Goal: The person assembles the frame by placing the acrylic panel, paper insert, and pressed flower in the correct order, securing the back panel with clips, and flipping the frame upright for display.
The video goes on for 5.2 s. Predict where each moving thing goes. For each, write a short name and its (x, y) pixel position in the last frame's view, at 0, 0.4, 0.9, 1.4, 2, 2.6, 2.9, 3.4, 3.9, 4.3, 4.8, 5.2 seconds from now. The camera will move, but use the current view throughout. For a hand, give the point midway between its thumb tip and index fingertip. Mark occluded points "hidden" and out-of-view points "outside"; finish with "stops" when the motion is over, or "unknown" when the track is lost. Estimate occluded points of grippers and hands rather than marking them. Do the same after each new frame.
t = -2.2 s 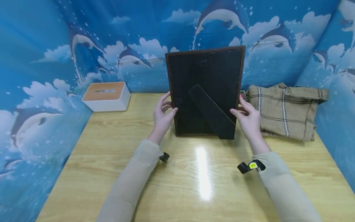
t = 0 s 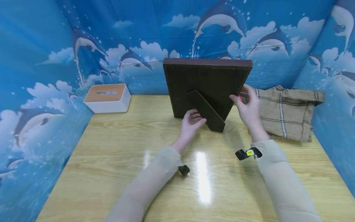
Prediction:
dark brown picture frame with pressed flower: (204, 93) (205, 92) (205, 92) (198, 90) (189, 89) (187, 90) (185, 91) (180, 94) (180, 91) stops
left hand: (201, 114) (198, 121) (193, 126) (181, 118) (172, 114) (174, 117) (172, 115) (168, 117) (170, 117) (168, 115) (165, 117) (167, 115)
right hand: (234, 89) (235, 88) (235, 90) (226, 95) (211, 107) (205, 111) (197, 113) (190, 117) (189, 115) (183, 115) stops

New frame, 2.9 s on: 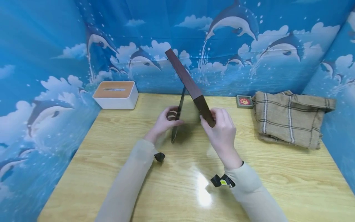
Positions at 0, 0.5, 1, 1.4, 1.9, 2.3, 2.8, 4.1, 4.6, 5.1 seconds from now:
dark brown picture frame with pressed flower: (194, 91) (189, 94) (190, 91) (190, 90) (190, 90) (190, 91) (191, 93) (191, 95) (192, 99) (194, 105)
left hand: (180, 114) (175, 116) (178, 116) (176, 114) (172, 116) (175, 114) (188, 120) (168, 126) (165, 124) (160, 121)
right hand: (206, 114) (199, 117) (198, 115) (192, 115) (191, 114) (190, 114) (201, 102) (193, 82) (201, 84) (205, 87)

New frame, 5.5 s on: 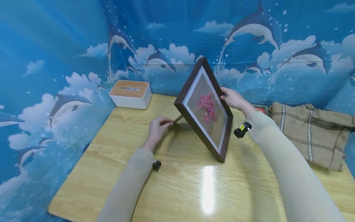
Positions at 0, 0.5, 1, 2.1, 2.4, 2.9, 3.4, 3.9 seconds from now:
dark brown picture frame with pressed flower: (206, 110) (195, 104) (195, 105) (196, 108) (195, 105) stops
left hand: (172, 122) (169, 114) (168, 113) (166, 124) (166, 121) (162, 113) stops
right hand: (220, 92) (220, 93) (224, 99) (225, 105) (224, 105) (222, 111) (220, 116) (220, 120)

